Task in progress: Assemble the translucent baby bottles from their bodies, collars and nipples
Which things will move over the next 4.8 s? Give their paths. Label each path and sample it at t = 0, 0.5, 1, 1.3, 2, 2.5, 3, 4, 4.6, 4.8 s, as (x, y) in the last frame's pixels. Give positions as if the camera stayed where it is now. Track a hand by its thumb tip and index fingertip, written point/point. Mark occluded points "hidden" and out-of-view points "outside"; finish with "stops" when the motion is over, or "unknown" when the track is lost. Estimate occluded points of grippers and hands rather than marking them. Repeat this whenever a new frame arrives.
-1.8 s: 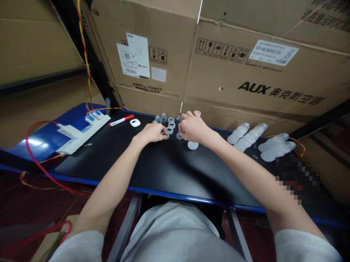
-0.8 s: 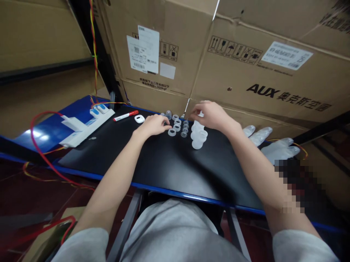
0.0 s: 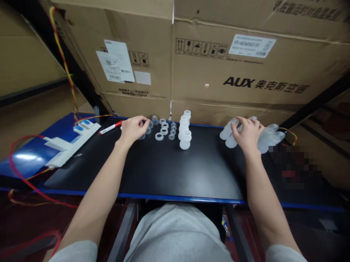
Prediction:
translucent baby bottle body: (226, 132) (217, 135) (188, 165) (176, 164) (193, 160) (194, 159) (191, 168) (182, 160) (195, 157) (201, 157)
clear dome bottle cap: (235, 122) (237, 126) (205, 146) (213, 136) (209, 146) hidden hidden hidden (219, 146) (219, 146)
translucent screw collar ring: hidden (227, 129) (197, 152) (192, 154) (193, 152) (196, 152) (195, 158) (196, 149) (205, 136) (202, 140)
clear silicone nipple: hidden hidden hidden (200, 149) (194, 148) (197, 150) (198, 154) (202, 144) (210, 134) (207, 138)
left hand: (149, 121)/(147, 123) (178, 141)/(174, 140) (196, 165)/(194, 155) (181, 155)/(190, 161) (196, 166)/(192, 151) (198, 166)/(197, 151) (193, 174)/(195, 165) (184, 155)/(195, 160) (200, 164)/(199, 151) (205, 165)/(204, 147)
right hand: (233, 124)/(236, 119) (231, 124)/(232, 117) (199, 144)/(201, 143) (218, 142)/(217, 131) (207, 148)/(208, 140) (189, 158)/(196, 151) (195, 163)/(192, 154) (205, 148)/(204, 133) (210, 134)/(207, 133) (206, 137)/(203, 137)

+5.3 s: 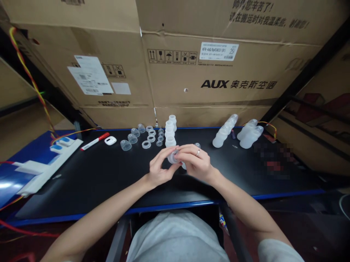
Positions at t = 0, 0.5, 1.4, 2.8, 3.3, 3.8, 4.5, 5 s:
translucent baby bottle body: (184, 165) (184, 165) (184, 165) (184, 165) (184, 165) (193, 154) (207, 128) (207, 130)
translucent screw collar ring: (173, 156) (174, 156) (181, 168) (182, 164) (183, 164) (183, 159) (191, 141) (196, 130)
clear silicone nipple: (176, 154) (185, 148) (203, 140) (192, 135) (182, 130) stops
left hand: (180, 162)/(176, 149) (179, 162)/(176, 147) (183, 174)/(180, 162) (184, 168)/(184, 161) (183, 167)/(183, 161) (182, 162)/(184, 161) (197, 132)/(195, 131) (195, 142)/(195, 138)
right hand: (182, 158)/(172, 161) (191, 141)/(189, 144) (202, 141)/(202, 140) (192, 132)/(193, 132) (184, 130)/(183, 129) (196, 155)/(192, 147) (207, 125)/(203, 120) (203, 127)/(204, 124)

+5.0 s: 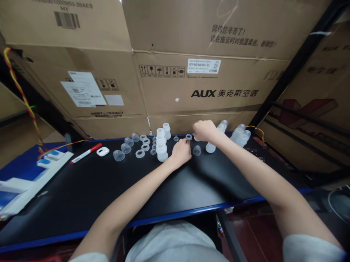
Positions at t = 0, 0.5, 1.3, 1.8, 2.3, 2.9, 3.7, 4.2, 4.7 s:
clear dome bottle cap: (197, 151) (184, 140) (170, 141) (170, 141) (170, 141) (175, 137) stops
translucent baby bottle body: (211, 147) (211, 147) (211, 147) (211, 147) (211, 147) (211, 147) (207, 149) (180, 174) (174, 174)
clear dome bottle cap: hidden hidden hidden hidden hidden hidden (217, 133) (187, 151) (185, 150)
left hand: (188, 149)/(189, 144) (186, 161)/(186, 155) (186, 161)/(186, 155) (186, 162)/(187, 155) (186, 162)/(187, 155) (186, 162)/(187, 155) (185, 164)/(187, 155) (194, 176)/(190, 170) (184, 158)/(190, 164)
right hand: (194, 134)/(196, 131) (185, 140)/(184, 136) (177, 138)/(172, 130) (185, 134)/(181, 132) (182, 136)/(179, 131) (176, 135)/(179, 134) (206, 129)/(205, 128) (181, 141)/(180, 142) (179, 148)/(179, 138)

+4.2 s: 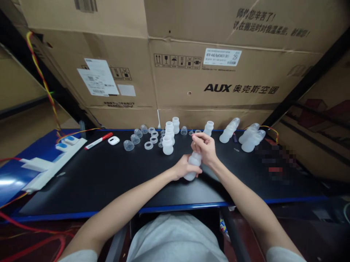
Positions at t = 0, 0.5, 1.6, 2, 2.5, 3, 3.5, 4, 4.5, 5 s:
translucent baby bottle body: (192, 168) (185, 167) (189, 159) (191, 156) (186, 154) (186, 156) (176, 170) (174, 163) (180, 157) (184, 160)
clear dome bottle cap: (198, 146) (196, 145) (197, 133) (197, 135) (198, 143) (200, 144) (200, 156) (195, 148) (196, 152) (192, 154)
translucent screw collar ring: (196, 155) (193, 151) (194, 136) (195, 136) (193, 147) (193, 148) (193, 160) (190, 151) (190, 155) (188, 157)
left hand: (203, 171)/(199, 165) (195, 153)/(199, 160) (201, 159)/(198, 158) (199, 155)/(197, 149) (198, 154)/(194, 149) (199, 156)/(195, 151) (192, 161)/(190, 167) (195, 160)/(189, 159) (191, 156)/(189, 150) (191, 161)/(190, 157)
right hand: (193, 136)/(191, 137) (190, 143)/(190, 133) (199, 131)/(198, 127) (200, 130)/(198, 129) (196, 149)/(193, 139) (193, 152)/(196, 142) (199, 167)/(195, 155) (195, 148)/(191, 144) (193, 138)/(204, 153) (189, 147)/(197, 156)

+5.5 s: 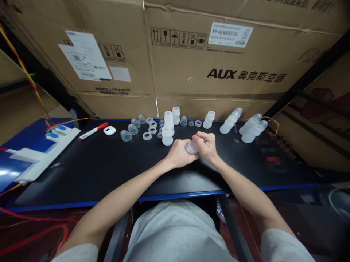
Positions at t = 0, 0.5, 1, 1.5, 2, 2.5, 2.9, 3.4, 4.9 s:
translucent baby bottle body: (186, 152) (186, 156) (186, 156) (187, 156) (186, 156) (188, 156) (186, 156) (189, 157) (180, 160)
clear dome bottle cap: (193, 146) (203, 129) (193, 136) (193, 136) (194, 136) (191, 135) (193, 129) stops
clear silicone nipple: hidden (190, 142) (189, 144) hidden hidden hidden (190, 140) (193, 138) (194, 148)
left hand: (196, 156)/(192, 155) (201, 153)/(193, 151) (192, 145)/(194, 145) (192, 143)/(193, 145) (192, 142)/(193, 145) (194, 145)/(195, 144) (194, 141)/(192, 144) (198, 139)/(194, 144) (191, 147)/(194, 155)
right hand: (195, 132)/(201, 143) (201, 122)/(201, 128) (187, 138)/(188, 132) (187, 138)/(186, 130) (187, 138)/(187, 132) (188, 138)/(185, 132) (194, 134)/(188, 135) (194, 133)/(192, 135) (190, 142)/(195, 152)

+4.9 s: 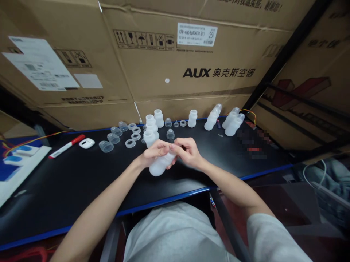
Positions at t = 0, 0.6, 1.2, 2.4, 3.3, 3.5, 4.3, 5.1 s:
translucent baby bottle body: (160, 164) (175, 154) (180, 154) (179, 149) (162, 149) (161, 150) (173, 150) (178, 145)
translucent screw collar ring: (171, 154) (175, 148) (182, 149) (180, 143) (172, 134) (170, 135) (186, 119) hidden
clear silicone nipple: (174, 149) (181, 129) (177, 128) hidden hidden hidden (175, 127) (175, 127)
left hand: (170, 150)/(177, 157) (181, 153)/(178, 143) (188, 161)/(186, 147) (186, 155)/(181, 144) (162, 137)/(179, 148) (160, 138)/(178, 149) (174, 147)/(184, 147) (183, 151)/(177, 135)
right hand: (169, 144)/(177, 154) (181, 131)/(184, 130) (176, 129)/(179, 127) (172, 127)/(173, 132) (178, 135)/(171, 128) (178, 137)/(169, 128) (183, 122)/(186, 116) (177, 131)/(174, 131)

